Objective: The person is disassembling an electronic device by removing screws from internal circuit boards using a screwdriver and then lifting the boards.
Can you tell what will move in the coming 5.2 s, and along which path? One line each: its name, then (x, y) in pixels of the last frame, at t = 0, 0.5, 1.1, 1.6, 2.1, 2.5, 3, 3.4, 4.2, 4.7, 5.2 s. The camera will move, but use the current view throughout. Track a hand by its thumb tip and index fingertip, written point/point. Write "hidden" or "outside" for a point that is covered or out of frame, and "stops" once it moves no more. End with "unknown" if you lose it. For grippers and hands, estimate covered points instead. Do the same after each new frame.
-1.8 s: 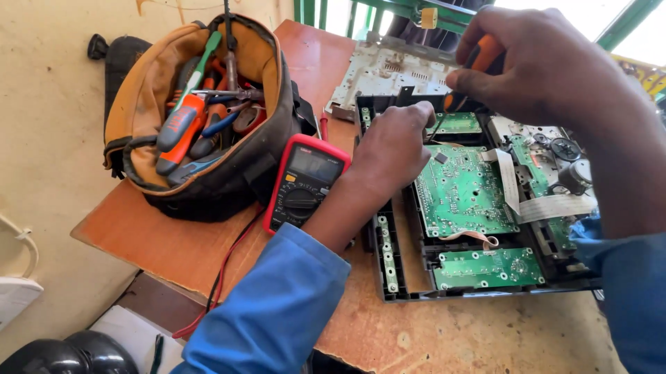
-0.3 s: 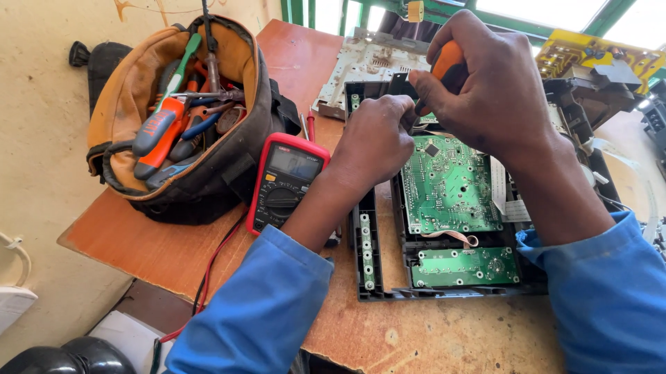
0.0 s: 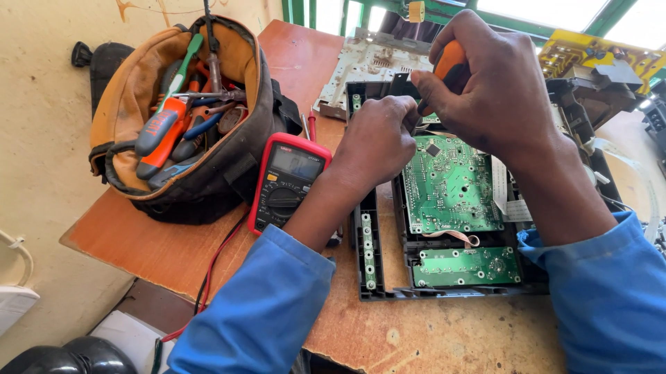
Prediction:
orange and black screwdriver: (440, 78) (431, 82) (433, 81) (443, 80) (458, 86) (451, 88) (456, 91) (456, 95) (464, 92) stops
left hand: (397, 130)/(411, 134) (394, 137)/(408, 132) (401, 127)/(409, 132) (399, 133)/(417, 90) (391, 141)/(412, 115) (388, 146)/(419, 115) (389, 145)/(423, 114) (391, 140)/(419, 128) (404, 142)/(410, 134) (400, 140)/(412, 142) (407, 141)/(412, 144)
right hand: (415, 79)/(442, 63) (403, 78)/(442, 55) (402, 71)/(443, 56) (411, 70)/(450, 62) (420, 77)/(463, 72) (416, 80)/(461, 71) (441, 88)/(458, 81) (449, 100)/(445, 89) (448, 109)/(460, 84) (453, 98)/(473, 83) (473, 112)/(459, 85)

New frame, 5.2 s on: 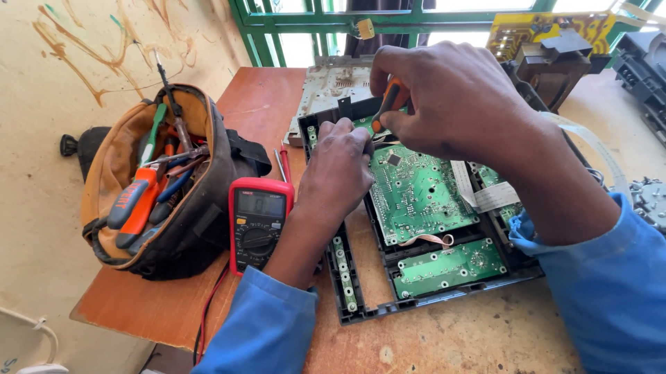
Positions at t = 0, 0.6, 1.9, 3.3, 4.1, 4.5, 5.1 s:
orange and black screwdriver: (389, 105) (574, 62) outside (403, 80) (404, 92) (408, 89) (415, 93)
left hand: (364, 155)/(370, 157) (381, 147)/(370, 152) (662, 206)/outside (382, 162)/(404, 119) (378, 161)/(403, 123) (390, 147)/(400, 122) (394, 166)/(406, 128)
right hand: (399, 121)/(381, 99) (548, 88)/(554, 48) outside (393, 89)/(404, 63) (405, 105)/(399, 84) (397, 95)/(407, 80) (420, 112)/(416, 84)

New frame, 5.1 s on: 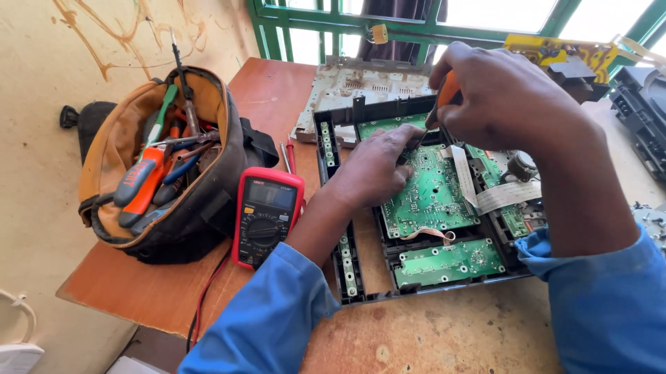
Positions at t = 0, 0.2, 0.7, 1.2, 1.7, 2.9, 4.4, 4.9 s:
left hand: (408, 170)/(423, 133) (404, 166)/(423, 133) (401, 166)/(422, 130) (401, 166)/(422, 130) (401, 166)/(422, 130) (401, 154)/(420, 144) (600, 196)/(626, 185) (650, 213)/(662, 225)
right hand: (446, 119)/(443, 91) (413, 95)/(458, 107) (429, 96)/(452, 89) (442, 110)/(453, 79) (435, 116)/(445, 87) (440, 119)/(448, 82) unknown

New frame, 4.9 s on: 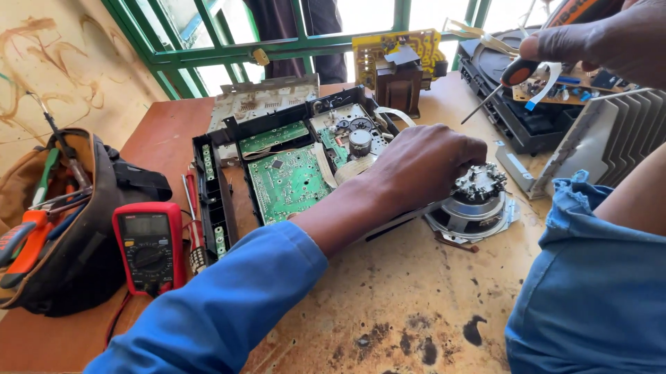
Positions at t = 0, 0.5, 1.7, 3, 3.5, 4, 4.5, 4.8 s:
orange and black screwdriver: hidden (380, 80) (214, 269) (218, 271) (182, 317) (198, 286) (182, 294) (185, 275)
left hand: (453, 162)/(458, 170) (269, 150)/(276, 143) (230, 198)/(245, 188) (236, 196)/(249, 190) (247, 192)/(254, 186) (212, 201)/(227, 188) (221, 300)/(222, 277) (221, 295)/(222, 282)

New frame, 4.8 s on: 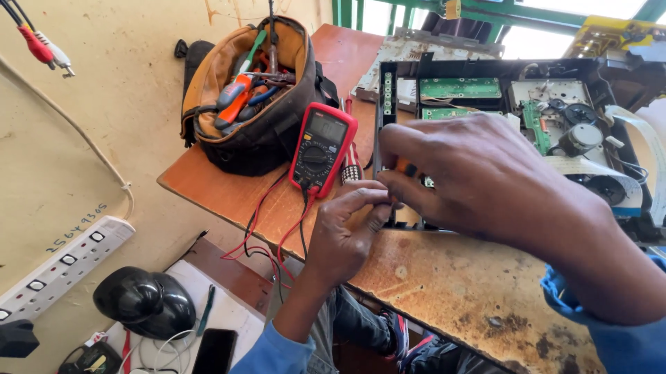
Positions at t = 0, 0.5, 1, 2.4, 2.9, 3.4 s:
orange and black screwdriver: (404, 172) (404, 191) (411, 181) (418, 186) stops
left hand: (388, 209)/(392, 199) (378, 212)/(390, 210) stops
right hand: (381, 180)/(406, 171) (413, 204)/(400, 179) (391, 194)/(425, 167) (414, 198)/(417, 186) (421, 203)/(422, 187) (419, 200)/(422, 183)

